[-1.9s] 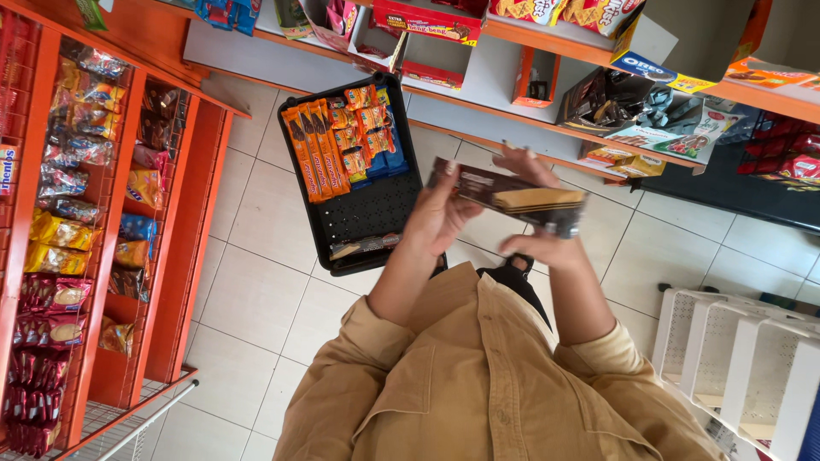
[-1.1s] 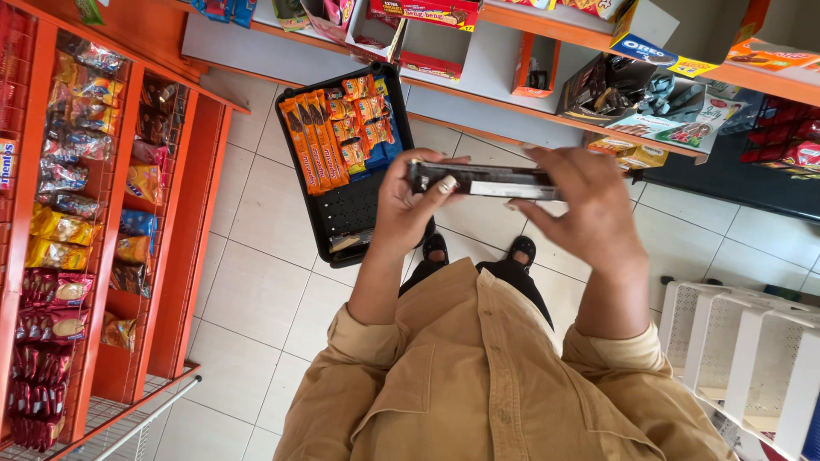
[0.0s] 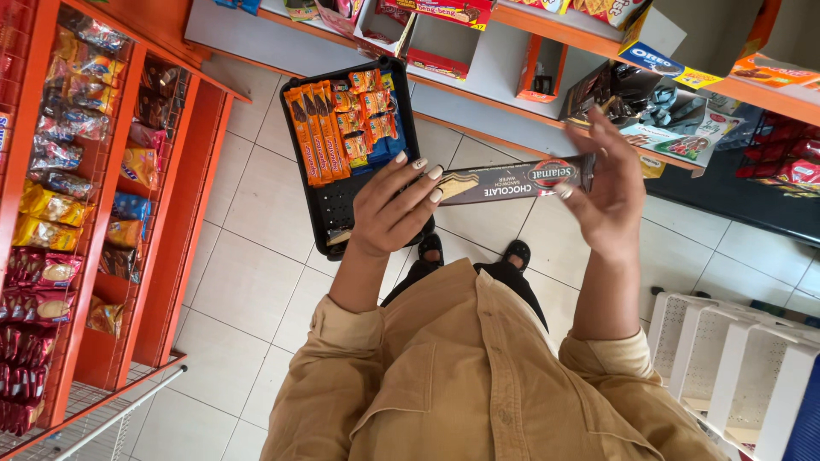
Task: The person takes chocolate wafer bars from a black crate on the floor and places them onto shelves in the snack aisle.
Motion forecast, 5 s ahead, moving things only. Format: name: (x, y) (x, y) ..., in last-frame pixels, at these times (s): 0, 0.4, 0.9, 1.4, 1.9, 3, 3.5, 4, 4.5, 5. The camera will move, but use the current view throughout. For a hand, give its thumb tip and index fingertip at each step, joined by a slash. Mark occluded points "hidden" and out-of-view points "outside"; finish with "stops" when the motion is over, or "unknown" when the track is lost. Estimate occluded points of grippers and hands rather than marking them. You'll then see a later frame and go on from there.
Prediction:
brown Selamat chocolate wafer bar: (506, 182) (432, 173) (382, 224) (380, 232) (380, 235) (361, 238) stops
brown Selamat chocolate wafer bar: hidden hidden hidden hidden hidden hidden (672, 108) (736, 178) (648, 200) (566, 215)
left hand: (442, 192)/(449, 190) (401, 189)/(392, 168) (378, 231)/(382, 212) (372, 239)/(369, 231) (367, 235)/(368, 218) (600, 202)/(590, 185) (603, 201)/(593, 189) (631, 153)/(661, 156) (568, 198)/(565, 179) (497, 210)/(496, 191)
right hand: (559, 183)/(584, 143) (486, 165)/(485, 144) (414, 218)/(411, 207) (407, 224)/(404, 223) (459, 197)/(451, 188) (623, 126)/(626, 123) (691, 117)/(692, 112) outside (744, 227)/(767, 189) (630, 228)/(650, 200)

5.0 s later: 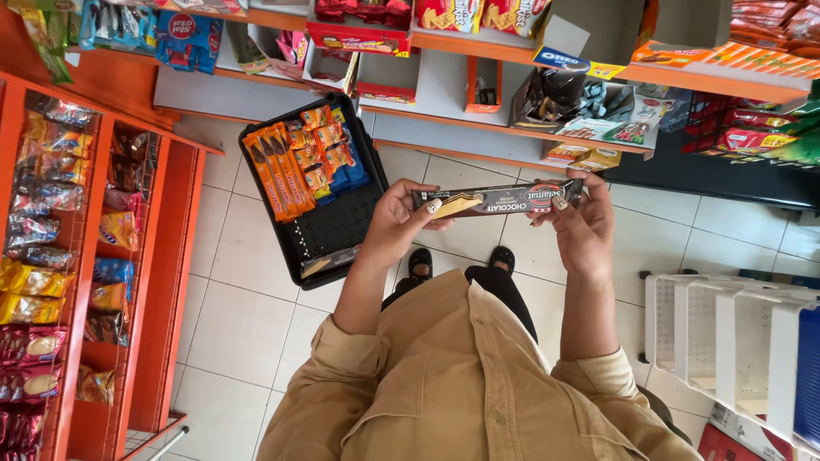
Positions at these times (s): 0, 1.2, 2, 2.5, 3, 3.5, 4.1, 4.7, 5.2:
brown Selamat chocolate wafer bar: (500, 200) (462, 241) (464, 202) (465, 199) (472, 195) (474, 198) (477, 202) (476, 208) (455, 209)
left hand: (435, 204)/(434, 188) (434, 238)/(443, 197) (412, 207)/(413, 181) (415, 202)/(417, 176) (417, 204)/(405, 186) (417, 203)/(411, 201) (441, 217)/(417, 169) (484, 234)/(480, 192) (448, 231)/(439, 200)
right hand: (559, 202)/(572, 174) (488, 261)/(485, 268) (534, 204)/(540, 191) (536, 202)/(542, 189) (530, 208)/(544, 193) (536, 203)/(553, 187) (539, 203)/(548, 187) (493, 228)/(507, 214) (478, 228)/(498, 195)

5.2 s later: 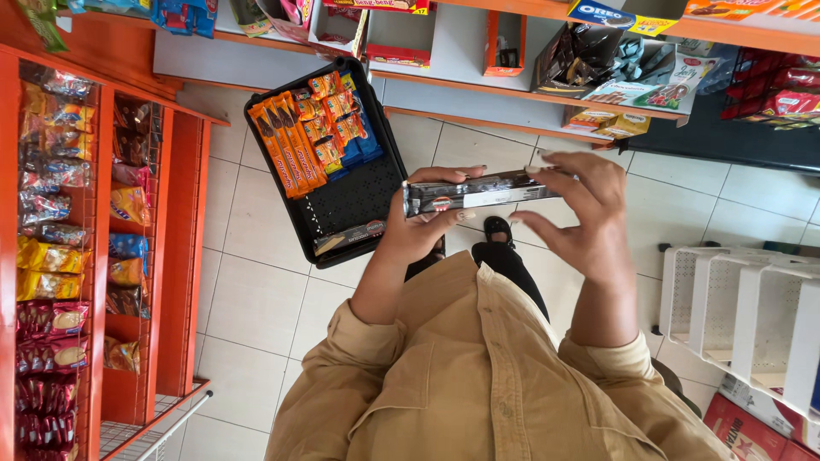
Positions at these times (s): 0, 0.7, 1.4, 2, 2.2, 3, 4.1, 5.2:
brown Selamat chocolate wafer bar: (487, 191) (351, 170) (353, 230) (354, 239) (353, 239) (346, 249) stops
brown Selamat chocolate wafer bar: hidden hidden hidden hidden hidden hidden (598, 89) (641, 152)
left hand: (474, 212)/(465, 178) (369, 180)/(350, 145) (369, 231)/(376, 216) (373, 232)/(376, 224) (366, 221)/(365, 233) (375, 195)/(371, 186) (587, 127)/(581, 125) (581, 147)/(582, 154)
right hand: (509, 209)/(533, 173) (488, 193)/(495, 161) (503, 187)/(505, 170) (514, 190)/(518, 177) (515, 190)/(518, 177) (546, 182)/(547, 171) (598, 101)/(591, 106) (729, 167)/(740, 165)

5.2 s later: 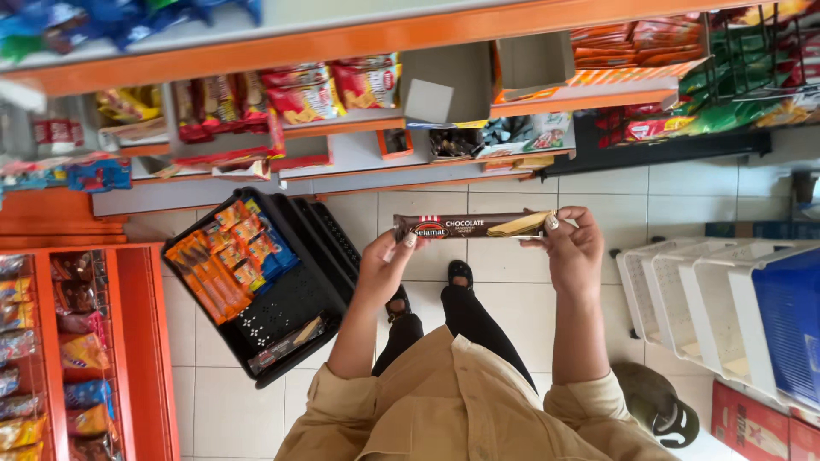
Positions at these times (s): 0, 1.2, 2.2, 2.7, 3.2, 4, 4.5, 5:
brown Selamat chocolate wafer bar: (474, 225) (367, 330) (354, 326) (395, 330) (373, 292) (270, 305) (261, 333) (292, 319)
left hand: (417, 238)/(424, 239) (306, 304)/(317, 303) (341, 340)/(324, 296) (347, 333)/(342, 305) (322, 320)/(310, 297) (268, 305)/(267, 293) (263, 347)/(264, 322) (290, 328)/(297, 305)
right hand: (553, 218)/(561, 215) (362, 366)/(358, 288) (378, 329)/(368, 305) (385, 347)/(389, 325) (430, 271)/(431, 260) (386, 274)/(377, 268) (370, 265)/(363, 268) (398, 259)/(392, 261)

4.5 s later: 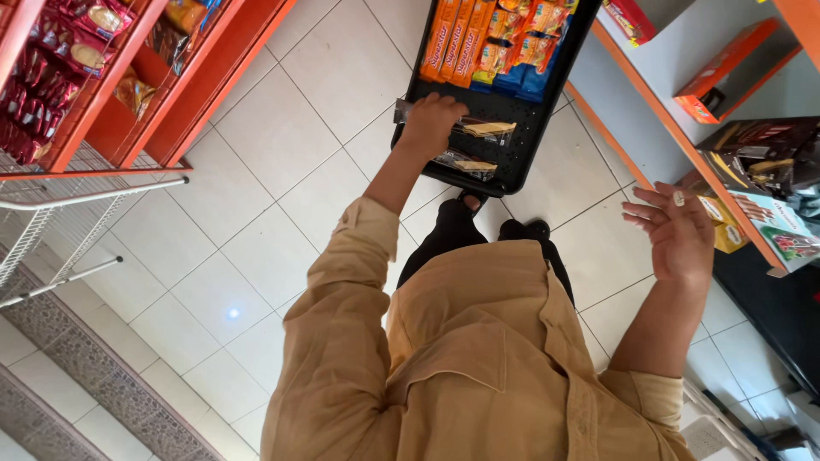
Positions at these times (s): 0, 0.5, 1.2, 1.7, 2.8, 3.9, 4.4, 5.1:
brown Selamat chocolate wafer bar: (456, 123) (457, 134) (452, 141) (432, 130) stops
brown Selamat chocolate wafer bar: hidden hidden hidden hidden (780, 183) (734, 249) (664, 212) (655, 237)
left hand: (437, 133)/(464, 116) (444, 138)/(469, 127) (442, 140)/(455, 140) (517, 130)/(532, 119) (720, 188)/(717, 180) (668, 218)/(663, 211) (568, 180)/(577, 171) (560, 180)/(570, 180)
right hand: (671, 197)/(653, 189) (680, 216)/(663, 208) (688, 224)/(673, 216) (731, 246)/(724, 240) (777, 183)/(778, 185) (819, 296)/(811, 305) (761, 295)/(769, 256) (654, 277)/(717, 240)

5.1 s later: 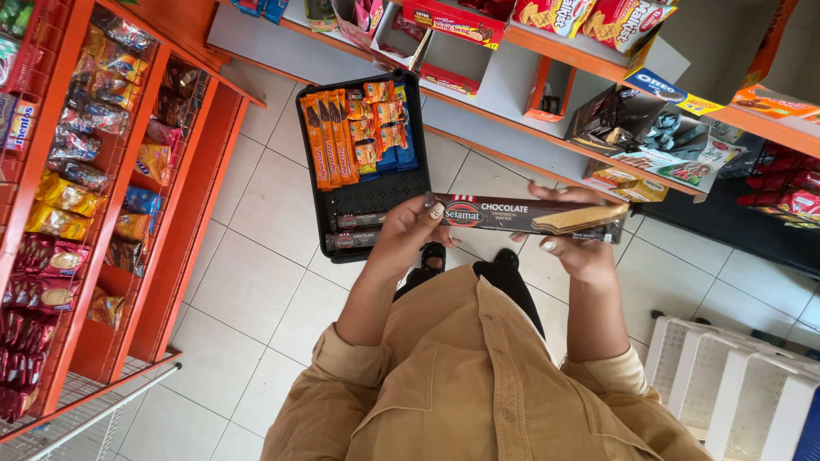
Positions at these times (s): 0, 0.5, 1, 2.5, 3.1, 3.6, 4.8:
brown Selamat chocolate wafer bar: (525, 215) (517, 204) (505, 217) (489, 177) (487, 180) (481, 177) (376, 217)
left hand: (439, 209)/(450, 205) (475, 234)/(465, 175) (462, 228)/(454, 190) (431, 161)/(415, 142) (430, 183)/(436, 168) (423, 173)/(428, 165) (382, 227)/(386, 206)
right hand: (540, 244)/(561, 196) (515, 219)/(512, 180) (506, 233)/(507, 199) (542, 184)/(535, 184) (541, 190)/(550, 174) (521, 194)/(529, 174) (542, 207)/(536, 206)

